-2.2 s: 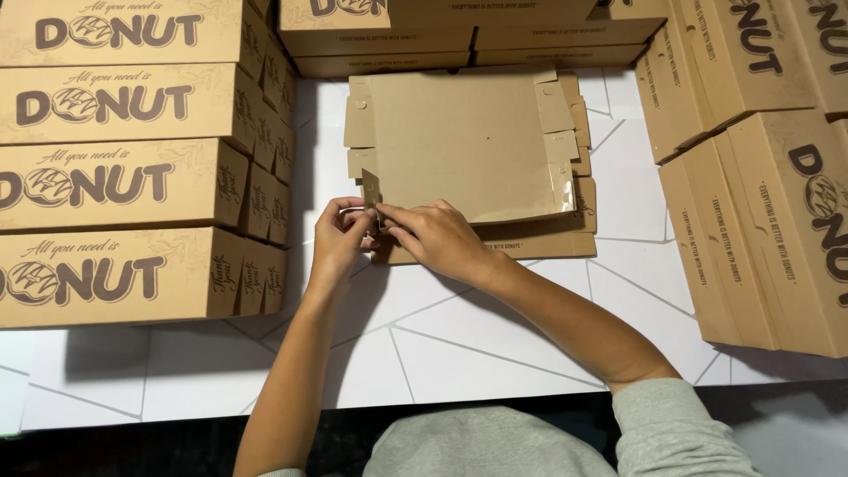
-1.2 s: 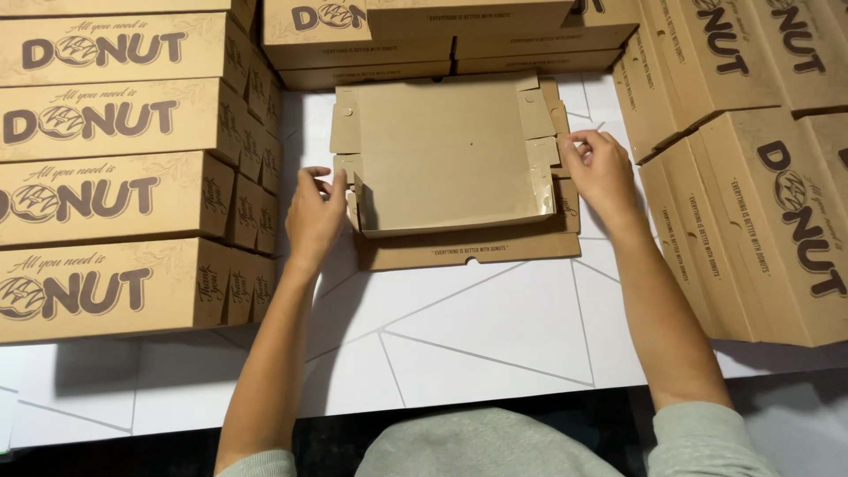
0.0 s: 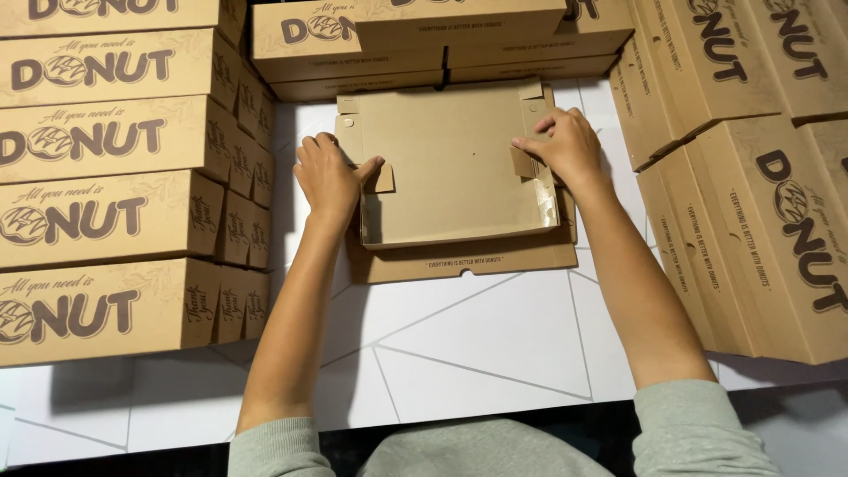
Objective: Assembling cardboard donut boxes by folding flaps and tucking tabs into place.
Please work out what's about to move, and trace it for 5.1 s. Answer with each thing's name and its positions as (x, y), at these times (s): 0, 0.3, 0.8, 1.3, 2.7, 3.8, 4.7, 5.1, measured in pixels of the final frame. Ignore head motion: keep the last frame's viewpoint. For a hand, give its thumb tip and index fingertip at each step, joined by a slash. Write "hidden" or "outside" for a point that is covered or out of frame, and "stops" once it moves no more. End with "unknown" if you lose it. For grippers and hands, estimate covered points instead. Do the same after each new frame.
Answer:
brown cardboard donut box: (450, 166) (450, 165) (453, 161) (454, 156) (407, 160) (409, 162) (433, 165) (435, 160)
left hand: (375, 166)/(330, 143) (376, 166)/(334, 148) (370, 151)/(340, 136) (364, 163)/(351, 165) (487, 168)/(495, 157) (498, 173)/(494, 175) (349, 162)/(340, 173) (351, 189)/(343, 193)
right hand: (515, 145)/(546, 124) (519, 144)/(555, 123) (520, 127)/(526, 128) (544, 130)/(545, 136) (492, 170)/(501, 172) (511, 170)/(507, 173) (513, 164)/(527, 159) (480, 180)/(489, 192)

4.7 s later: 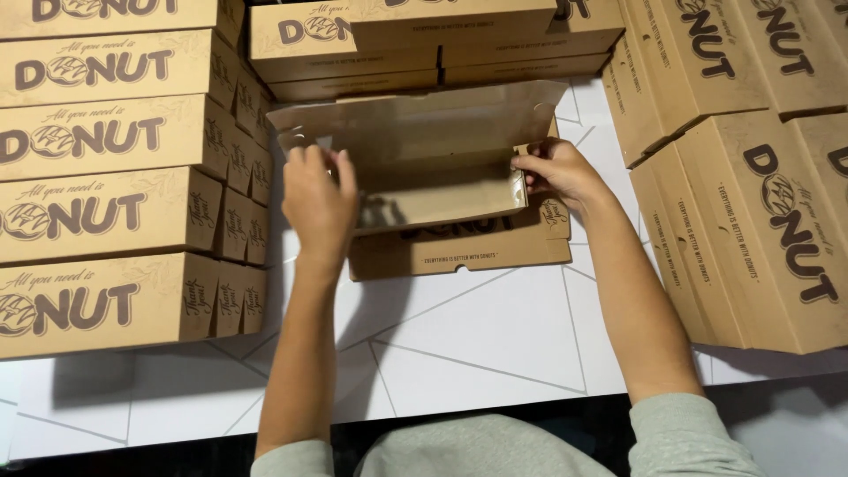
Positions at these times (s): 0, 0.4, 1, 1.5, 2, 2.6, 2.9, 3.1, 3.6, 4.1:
brown cardboard donut box: (431, 162) (433, 157) (451, 165) (454, 174) (439, 171) (412, 156) (403, 159) (401, 167) (391, 165) (388, 166)
left hand: (348, 158)/(339, 169) (350, 185)/(342, 190) (362, 200)/(356, 201) (361, 203)/(357, 198) (338, 188)/(327, 183) (488, 159)/(463, 163) (530, 134)/(502, 140) (500, 152)/(489, 150) (484, 166)/(480, 160) (489, 167)/(489, 162)
right hand: (510, 161)/(524, 156) (477, 175)/(486, 188) (379, 198)/(361, 186) (371, 212)/(376, 195) (451, 160)/(455, 148) (528, 137)/(539, 119) (518, 147)/(521, 141) (508, 149)/(511, 135) (501, 147)/(503, 141) (499, 150)/(502, 147)

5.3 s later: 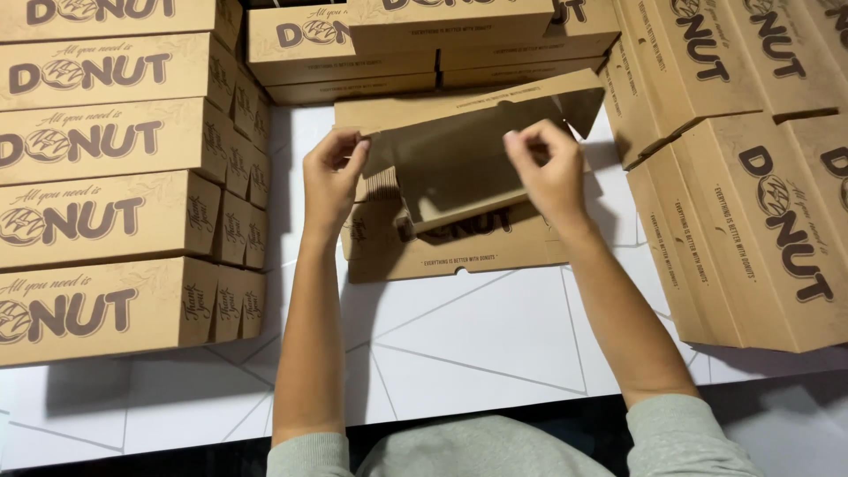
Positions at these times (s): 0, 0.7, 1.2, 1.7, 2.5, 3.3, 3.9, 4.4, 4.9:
brown cardboard donut box: (474, 156) (548, 162) (546, 158) (543, 157) (543, 152) (462, 165) (461, 168) (458, 177) (457, 181)
left hand: (367, 143)/(367, 134) (438, 183)/(443, 171) (444, 181)/(446, 169) (453, 184)/(447, 168) (449, 172)/(443, 166) (360, 159)/(359, 122) (357, 180)/(368, 134) (380, 190)/(385, 162) (446, 214)/(437, 170)
right hand: (510, 136)/(517, 146) (457, 177)/(464, 174) (465, 176)/(472, 163) (461, 173)/(466, 159) (468, 166)/(462, 159) (514, 161)/(510, 130) (563, 174)/(546, 128) (546, 173)/(533, 157) (462, 209)/(454, 173)

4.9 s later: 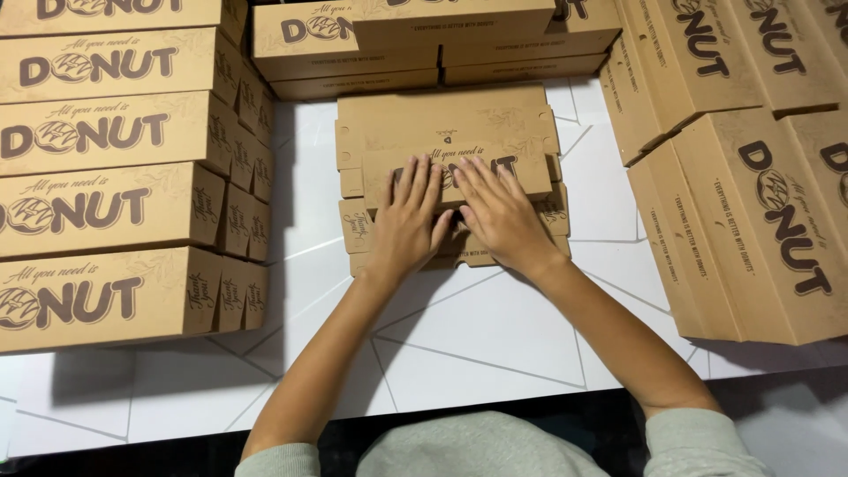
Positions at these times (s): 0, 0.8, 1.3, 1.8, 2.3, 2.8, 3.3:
brown cardboard donut box: (457, 179) (447, 143) (692, 82) outside outside stops
left hand: (447, 212)/(438, 169) (346, 168)/(349, 140) (404, 219)/(403, 196) (410, 227)/(407, 197) (416, 241)/(409, 207) (435, 259)/(423, 217) (451, 282)/(435, 231)
right hand: (462, 208)/(455, 172) (539, 118)/(554, 72) unknown

